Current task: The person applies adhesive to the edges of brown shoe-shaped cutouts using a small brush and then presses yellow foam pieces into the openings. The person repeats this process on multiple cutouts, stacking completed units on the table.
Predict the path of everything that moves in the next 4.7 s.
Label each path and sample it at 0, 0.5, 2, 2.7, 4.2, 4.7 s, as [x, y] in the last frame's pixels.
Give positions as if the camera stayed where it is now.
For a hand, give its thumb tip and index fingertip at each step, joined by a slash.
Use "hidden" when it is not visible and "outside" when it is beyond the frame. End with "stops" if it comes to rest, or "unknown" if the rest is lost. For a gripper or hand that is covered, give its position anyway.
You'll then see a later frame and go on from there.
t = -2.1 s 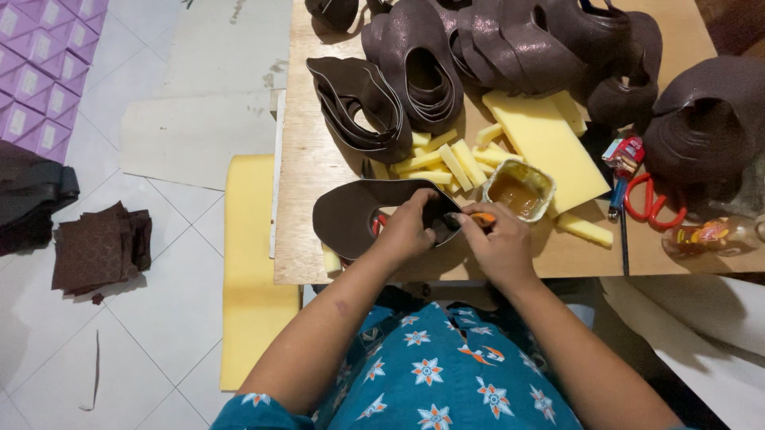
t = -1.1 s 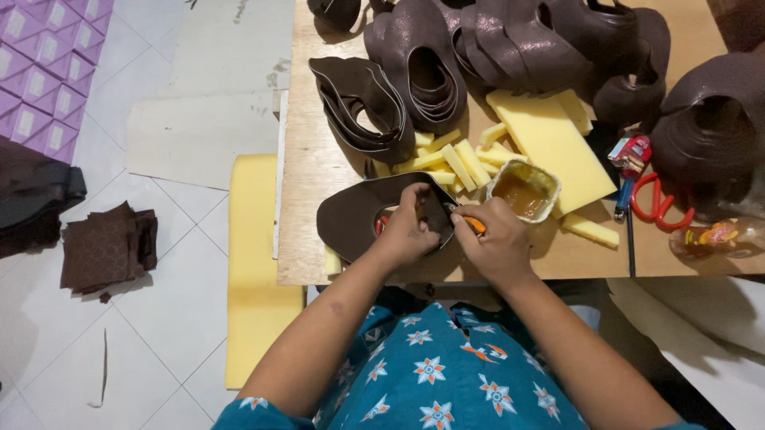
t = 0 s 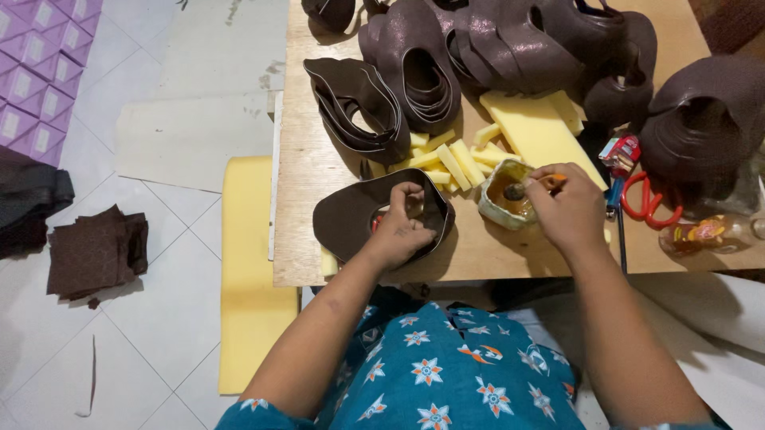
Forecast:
small orange-handled glue brush: [535, 185] [529, 205] [472, 210] [469, 219] [466, 222] [456, 227]
left hand: [431, 235]/[419, 190] [435, 236]/[426, 194] [434, 216]/[423, 197] [417, 201]/[420, 197] stops
right hand: [529, 184]/[536, 182] [530, 198]/[532, 194] [466, 216]/[472, 205] [473, 216]/[472, 212] [462, 224]/[466, 216] [457, 236]/[458, 227]

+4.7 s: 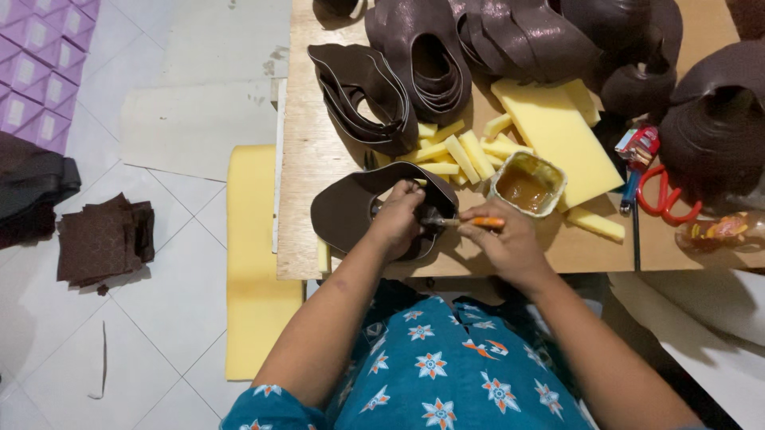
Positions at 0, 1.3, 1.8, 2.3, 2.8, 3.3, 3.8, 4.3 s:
small orange-handled glue brush: [464, 221] [486, 212] [488, 217] [559, 183] [537, 206] [459, 219] [480, 213] [478, 221]
left hand: [423, 189]/[424, 188] [424, 190]/[428, 185] [429, 202]/[426, 207] [424, 202]/[423, 206] [429, 200]/[425, 207] [434, 205]/[432, 214] [444, 208]/[435, 212] [443, 206]/[434, 213]
right hand: [465, 230]/[466, 221] [485, 209]/[487, 208] [487, 210]/[492, 213] [553, 183]/[562, 176] [535, 213]/[534, 204] [455, 232]/[457, 222] [475, 222]/[479, 208] [476, 230]/[478, 216]

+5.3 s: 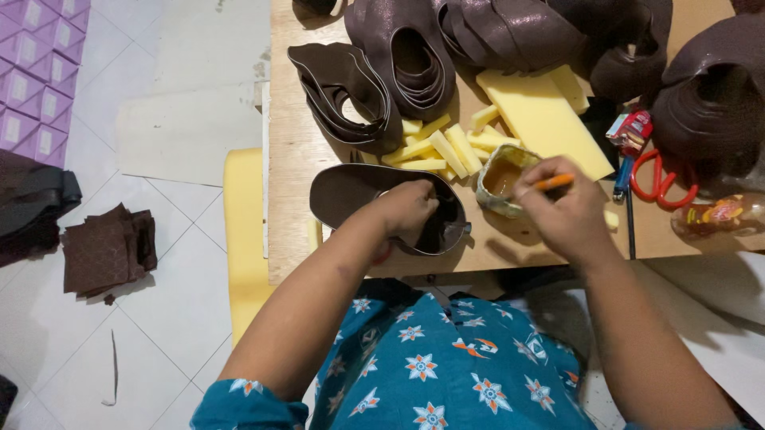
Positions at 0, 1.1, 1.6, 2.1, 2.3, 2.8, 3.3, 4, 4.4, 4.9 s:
small orange-handled glue brush: [538, 188] [466, 212] [476, 218] [475, 235] [474, 231] [477, 229] [474, 227] [481, 221] [477, 224] [495, 230]
brown leather shoe upper: [385, 207] [389, 198] [389, 199] [382, 201] [383, 201] [383, 213] [380, 224] [381, 231] [383, 242] [386, 250]
left hand: [436, 204]/[430, 201] [437, 197]/[432, 196] [433, 206]/[432, 200] [428, 208]/[423, 210] [431, 203]/[424, 208] [436, 216]/[433, 217] [433, 216]/[425, 212] [430, 213]/[423, 209] [423, 214]/[423, 204] [432, 227]/[422, 213]
right hand: [519, 193]/[526, 188] [472, 240]/[460, 227] [469, 226]/[473, 213] [469, 242]/[472, 232] [471, 246]/[472, 233] [473, 238]/[478, 228] [469, 236]/[470, 223] [476, 228]/[483, 217] [471, 222]/[476, 220] [487, 235]/[492, 229]

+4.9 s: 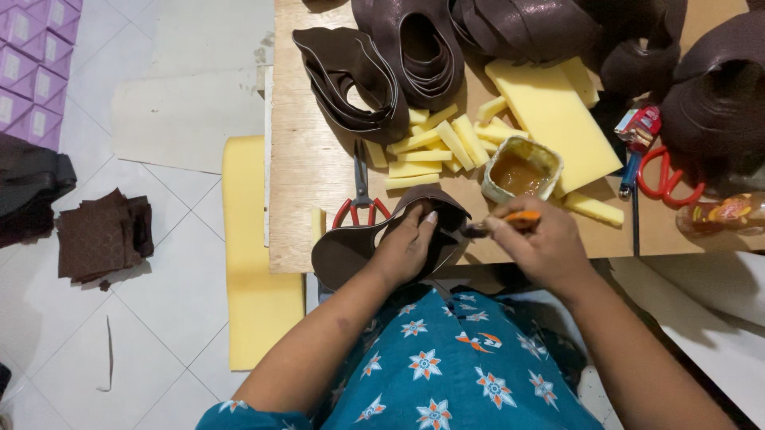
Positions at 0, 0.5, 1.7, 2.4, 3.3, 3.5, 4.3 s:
small orange-handled glue brush: [500, 223] [482, 240] [464, 206] [449, 199] outside outside [417, 118]
brown leather shoe upper: [387, 241] [384, 239] [387, 238] [391, 211] outside outside outside
left hand: [435, 219]/[424, 205] [427, 206]/[425, 199] [447, 219]/[447, 201] [458, 248]/[459, 236] [462, 215]/[447, 209] [466, 216]/[449, 210] [463, 217]/[460, 202]
right hand: [492, 228]/[497, 223] [480, 256]/[476, 241] [458, 212]/[450, 185] [443, 203]/[440, 188] outside outside [352, 110]/[360, 105]

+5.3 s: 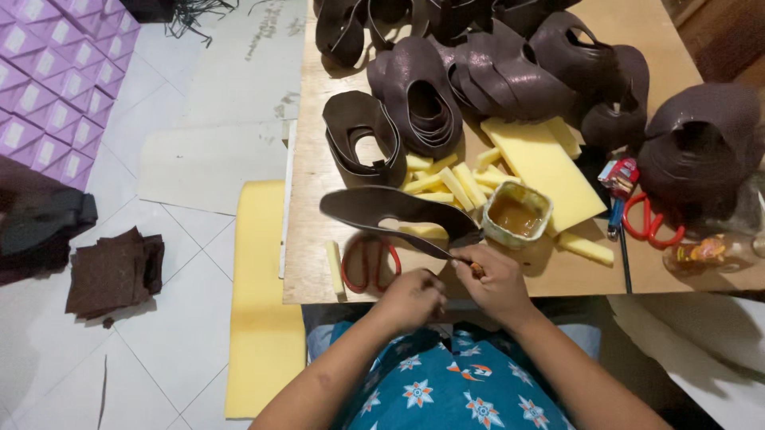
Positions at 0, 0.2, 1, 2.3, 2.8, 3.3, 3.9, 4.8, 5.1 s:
small orange-handled glue brush: [466, 262] [464, 261] [481, 248] [554, 211] [526, 207] [518, 231] [462, 233] [489, 216] [534, 205]
brown leather shoe upper: [400, 220] [404, 210] [379, 244] [391, 253] stops
left hand: [438, 293]/[448, 295] [441, 293]/[448, 300] [456, 245]/[449, 242] [429, 253]/[437, 223] [433, 252]/[430, 219] [431, 246]/[424, 217] [428, 248]/[422, 209] [423, 250]/[421, 210] [428, 253]/[424, 220]
right hand: [458, 263]/[456, 252] [461, 267]/[457, 255] [461, 247]/[460, 247] [540, 199]/[539, 199] [516, 217]/[531, 205] [515, 242]/[518, 229] [454, 242]/[459, 230] [504, 211]/[498, 206] [525, 207]/[535, 201]

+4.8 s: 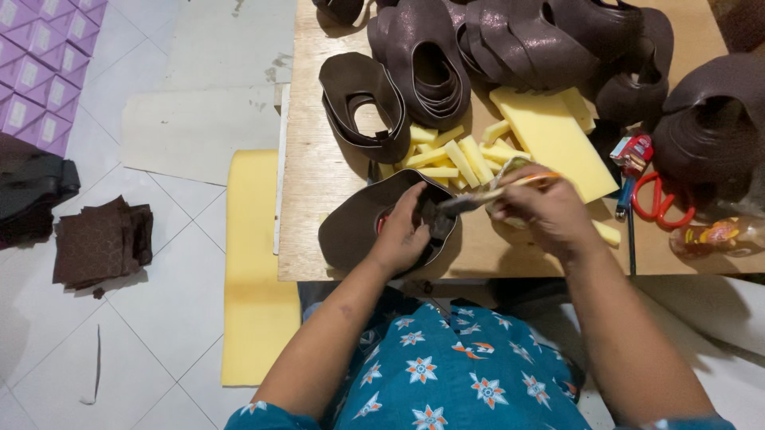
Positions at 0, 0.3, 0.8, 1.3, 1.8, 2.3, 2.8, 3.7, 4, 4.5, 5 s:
small orange-handled glue brush: [496, 193] [542, 182] [505, 209] [459, 208] [458, 211] [459, 214] [472, 220] [480, 220] [492, 221] [485, 227] [452, 224]
brown leather shoe upper: [386, 223] [388, 224] [388, 222] [387, 220] [385, 221] [386, 221] [390, 229] [398, 235] [398, 236] [396, 235] [393, 230]
left hand: [424, 228]/[423, 186] [429, 230]/[425, 196] [429, 232]/[422, 188] [428, 231]/[418, 185] [428, 232]/[418, 183] [429, 234]/[420, 183] [428, 212]/[422, 217] [440, 207]/[447, 205] [432, 206]/[436, 199] [429, 202]/[433, 197] [434, 206]/[438, 206]
right hand: [512, 188]/[506, 183] [533, 185]/[544, 179] [501, 214]/[503, 205] [450, 217]/[452, 206] [450, 222]/[452, 208] [453, 224]/[458, 211] [469, 230]/[472, 219] [470, 217]/[477, 212] [485, 218]/[488, 219] [481, 234]/[481, 226] [442, 223]/[444, 207]

